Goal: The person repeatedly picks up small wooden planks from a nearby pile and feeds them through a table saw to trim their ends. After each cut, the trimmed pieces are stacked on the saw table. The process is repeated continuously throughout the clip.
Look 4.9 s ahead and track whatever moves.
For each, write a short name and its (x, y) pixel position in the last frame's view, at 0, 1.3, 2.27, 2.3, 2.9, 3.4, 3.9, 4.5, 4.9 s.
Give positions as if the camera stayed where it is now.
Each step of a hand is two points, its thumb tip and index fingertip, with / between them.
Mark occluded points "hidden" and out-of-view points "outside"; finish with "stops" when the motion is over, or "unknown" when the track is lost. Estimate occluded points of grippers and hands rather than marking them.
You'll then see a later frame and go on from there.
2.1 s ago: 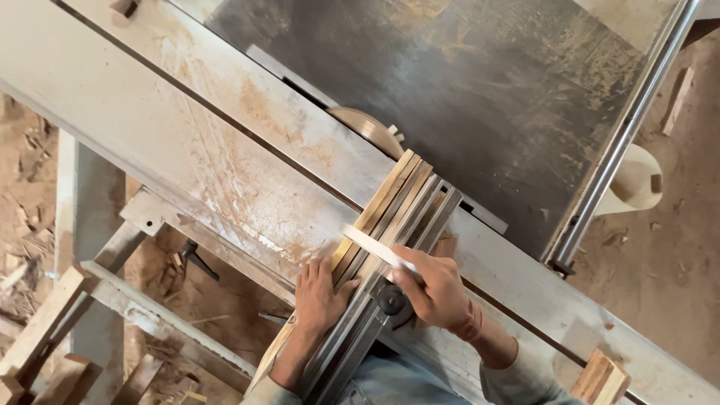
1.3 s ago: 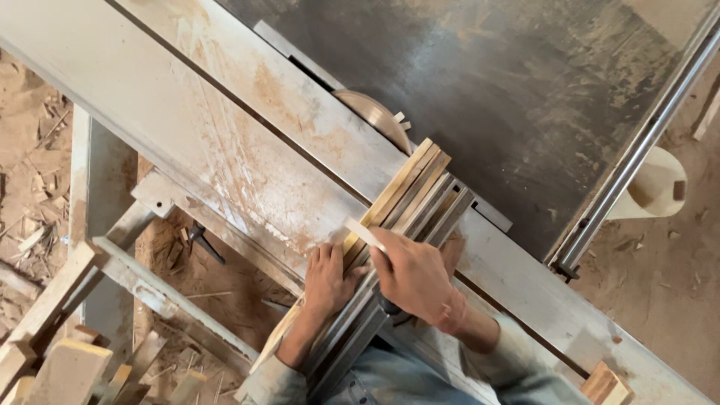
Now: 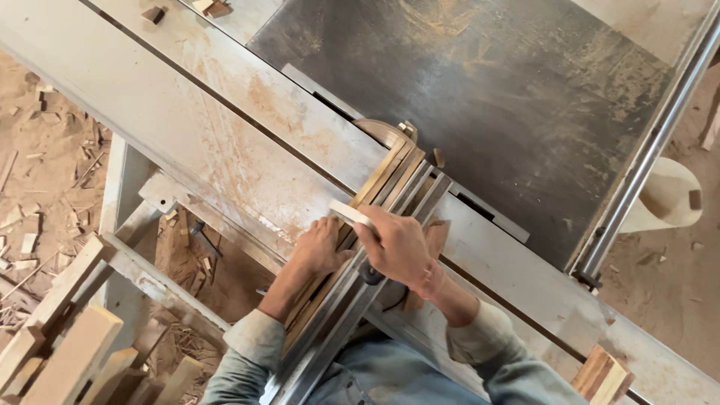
bundle of pale wooden planks: (349, 236) (475, 293) (695, 226) (684, 213) (570, 143) (554, 163) (530, 178) (527, 188) (530, 194)
curved metal flip stop: (358, 219) (489, 296) (452, 317) stops
sliding saw table with aluminium fence: (366, 270) (480, 344) (480, 344) (480, 344) (480, 344) (480, 344) (475, 360) (464, 350) (460, 356)
left hand: (353, 254)/(331, 219) (485, 324)/(470, 301) (656, 380)/(643, 284) (636, 353)/(631, 275) (513, 229)/(497, 225) (501, 250)/(483, 239) (477, 266)/(460, 257) (467, 275)/(451, 267) (465, 283)/(448, 275)
right hand: (357, 223)/(357, 210) (626, 377)/(605, 352) (690, 176)/(692, 140) (682, 167)/(677, 133) (594, 112)/(573, 83) (578, 87)/(590, 70) (579, 113)/(574, 104) (572, 142)/(548, 120) (573, 141)/(553, 128)

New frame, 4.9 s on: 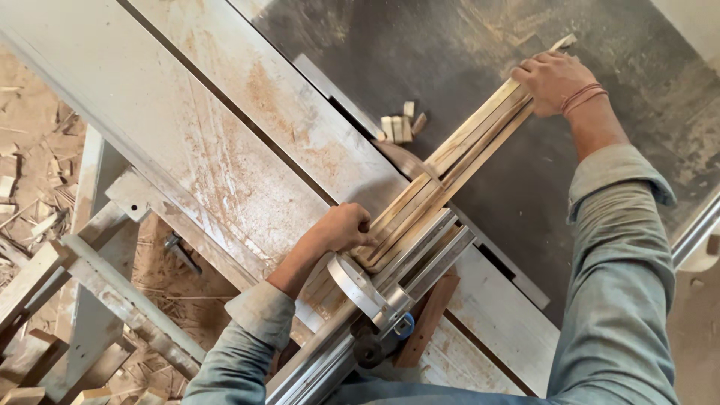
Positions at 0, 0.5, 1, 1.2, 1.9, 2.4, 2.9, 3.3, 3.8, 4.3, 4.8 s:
bundle of pale wooden planks: (467, 152) (512, 73) (621, 174) (600, 161) (583, 114) (583, 114) (583, 114) (578, 93) (520, 103) (463, 128) (429, 154)
bundle of short wooden pieces: hidden (410, 230) (409, 226) (409, 224) (420, 251) outside hidden hidden hidden hidden hidden
left hand: (374, 246)/(360, 235) (380, 253)/(364, 244) (377, 250)/(362, 236) (377, 246)/(362, 231) (384, 248)/(391, 238) (419, 298)/(423, 277) (420, 261)/(424, 247) (415, 236)/(420, 228) (349, 198)/(375, 209) (351, 192)/(375, 181) (372, 203)/(353, 212)
right hand: (533, 94)/(514, 75) (541, 119)/(566, 84) (677, 191)/(680, 160) (646, 170)/(661, 121) (434, 241)/(463, 215) outside (488, 158)/(475, 137) (614, 128)/(629, 85) (581, 93)/(556, 62) (523, 116)/(501, 64) (481, 82)/(489, 74)

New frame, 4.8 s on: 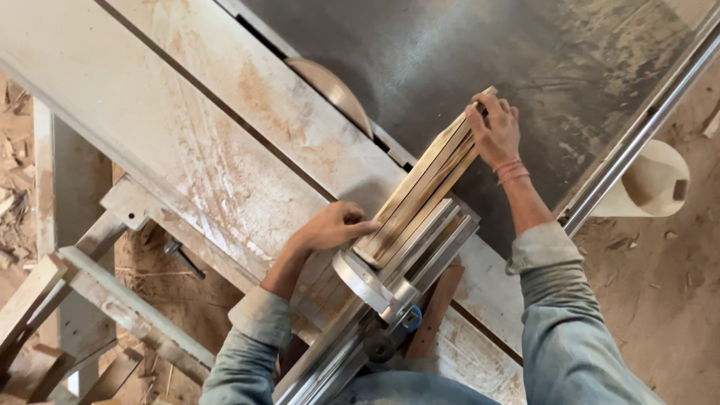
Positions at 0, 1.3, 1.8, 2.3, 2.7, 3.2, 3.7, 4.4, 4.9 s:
bundle of pale wooden planks: (428, 180) (434, 187) (439, 194) (557, 185) (679, 394) outside outside outside hidden
bundle of short wooden pieces: hidden hidden hidden (421, 243) (438, 265) (408, 277) (410, 283) (499, 397) hidden
sliding saw table with aluminium fence: (388, 318) (389, 322) (387, 323) (394, 335) (402, 374) (379, 388) outside stops
left hand: (378, 227)/(360, 234) (384, 246)/(365, 234) (385, 251)/(364, 241) (399, 264)/(380, 252) (418, 296)/(395, 285) (387, 302)/(365, 291) (394, 305)/(384, 264) outside/(443, 378) outside
right hand: (471, 107)/(478, 97) (495, 141)/(466, 122) (495, 148)/(469, 130) (580, 187)/(568, 158) (706, 390)/(695, 365) outside (461, 271)/(462, 242) outside/(527, 355) outside

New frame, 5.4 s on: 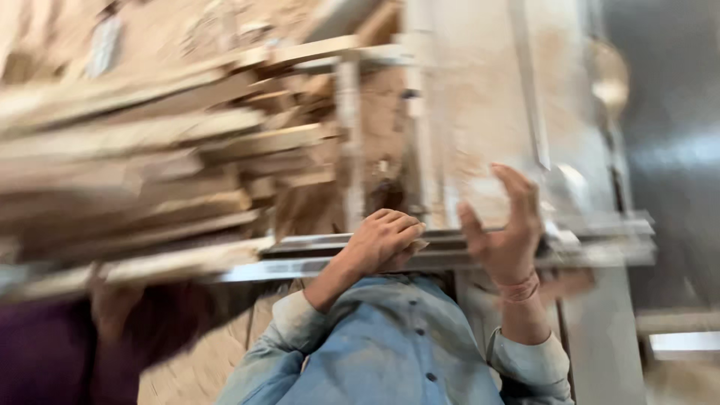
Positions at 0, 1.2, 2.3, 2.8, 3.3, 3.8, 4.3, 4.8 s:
bundle of pale and reddish wooden planks: hidden (121, 233) (122, 230) (116, 237) (164, 242) (281, 259) (310, 105) (511, 46)
left hand: (423, 245)/(421, 230) (155, 229)/(145, 234) (229, 229)/(187, 251) (229, 225)/(199, 244) (178, 283)/(191, 253) (256, 290)/(293, 242) (327, 171)/(353, 134) (472, 126)/(481, 43)
right hand: (464, 202)/(495, 170) (202, 211)/(217, 183) (239, 224)/(234, 205) (243, 247)/(217, 200) (280, 267)/(278, 208) (408, 309)/(399, 230) (423, 249)/(458, 173) (444, 151)/(468, 102)

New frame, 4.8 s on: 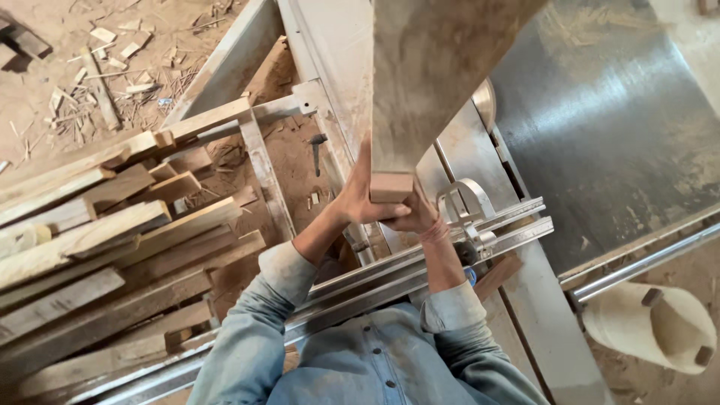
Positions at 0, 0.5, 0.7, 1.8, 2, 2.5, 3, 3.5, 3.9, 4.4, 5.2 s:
bundle of pale and reddish wooden planks: (411, 124) (331, 111) (286, 99) (282, 191) (305, 186) (329, 160) (428, 193) (432, 193) (434, 198) (437, 187) (441, 159)
curved metal flip stop: (467, 202) (467, 202) (467, 202) (467, 202) (467, 202) (474, 201) (493, 247) (488, 243) (489, 240) (489, 235) (464, 193)
sliding saw table with aluminium fence: (450, 259) (450, 259) (450, 259) (450, 259) (450, 259) (450, 259) (450, 259) (450, 259) (450, 259) (450, 259) (446, 223)
left hand: (402, 207)/(387, 133) (360, 197)/(367, 171) (320, 192)/(340, 141) (308, 203)/(300, 164) (337, 191)/(334, 151) (380, 167)/(373, 120) (454, 197)/(458, 159) (469, 206)/(452, 162) (460, 203)/(456, 172) (464, 206)/(456, 160) (455, 182)/(443, 140)
right hand: (379, 212)/(388, 171) (343, 209)/(374, 143) (330, 215)/(372, 128) (345, 195)/(326, 160) (347, 208)/(347, 153) (490, 214)/(506, 193) (536, 303)/(530, 278) (533, 290)/(523, 267) (533, 281)/(523, 264) (527, 261)/(521, 248) (494, 141)/(485, 131)

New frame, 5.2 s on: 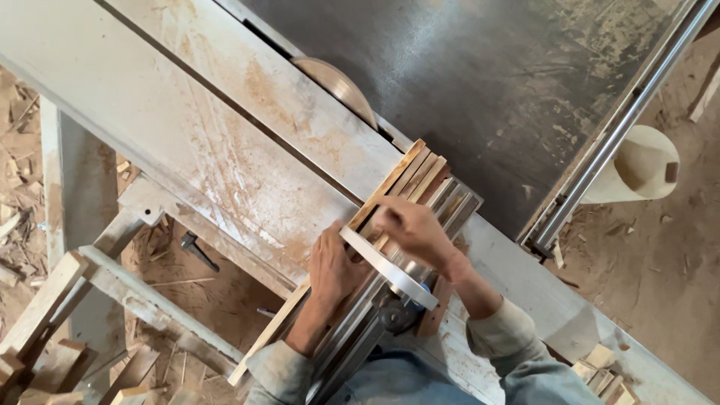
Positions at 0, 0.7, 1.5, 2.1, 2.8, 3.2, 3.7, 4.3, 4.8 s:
bundle of pale and reddish wooden planks: (343, 256) (270, 190) (204, 169) (238, 210) (338, 273) (360, 286) (265, 325) outside (596, 286)
curved metal flip stop: (388, 268) (388, 268) (388, 268) (388, 268) (404, 280) (432, 297) (409, 297) (455, 354) outside
sliding saw table with aluminium fence: (388, 292) (327, 243) (277, 212) (310, 245) (392, 313) (408, 328) stops
left hand: (373, 257)/(337, 218) (295, 187)/(262, 153) (231, 165)/(195, 121) (256, 234)/(222, 184) (355, 302)/(333, 248) (384, 302)/(358, 254) (300, 332)/(265, 289) outside outside
right hand: (386, 222)/(372, 205) (299, 180)/(296, 139) (235, 144)/(241, 119) (266, 161)/(296, 180) (420, 344)/(419, 304) (467, 365)/(464, 340) (427, 361)/(433, 311) unknown

